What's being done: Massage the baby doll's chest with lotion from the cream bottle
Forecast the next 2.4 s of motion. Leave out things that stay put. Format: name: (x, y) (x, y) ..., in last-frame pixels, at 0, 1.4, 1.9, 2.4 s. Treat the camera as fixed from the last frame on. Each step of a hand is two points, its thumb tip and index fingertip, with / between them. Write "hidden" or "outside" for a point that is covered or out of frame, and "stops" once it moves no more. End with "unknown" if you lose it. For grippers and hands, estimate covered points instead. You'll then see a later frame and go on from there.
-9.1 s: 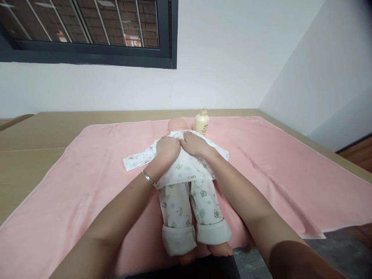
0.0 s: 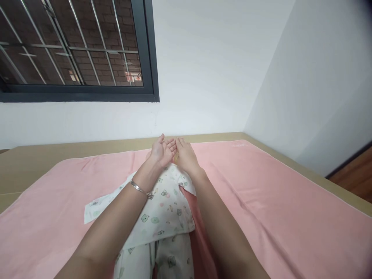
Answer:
cream lotion bottle: (177, 156) (176, 158) (97, 213) (97, 213)
left hand: (164, 134)/(175, 138) (82, 158)/(101, 150) (109, 158)/(131, 152) (83, 153)/(117, 148)
right hand: (179, 154)/(176, 139) (163, 160)/(166, 152) unknown

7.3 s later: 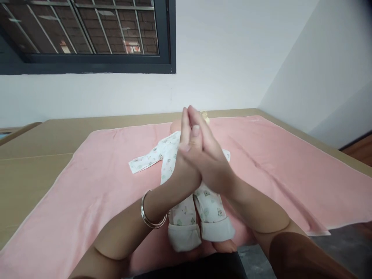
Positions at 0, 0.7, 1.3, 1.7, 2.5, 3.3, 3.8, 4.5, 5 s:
left hand: (199, 136)/(193, 110) (177, 124)/(173, 110) (171, 138)/(174, 136) (171, 138)/(175, 137) (172, 139)/(176, 141) (179, 141)/(180, 143) (180, 144)/(182, 147) (180, 142)/(180, 143) (182, 144)/(182, 143)
right hand: (182, 137)/(187, 102) (175, 140)/(166, 132) (181, 144)/(178, 138) (180, 144)/(182, 135) (181, 138)/(182, 135) (183, 138)/(186, 136) stops

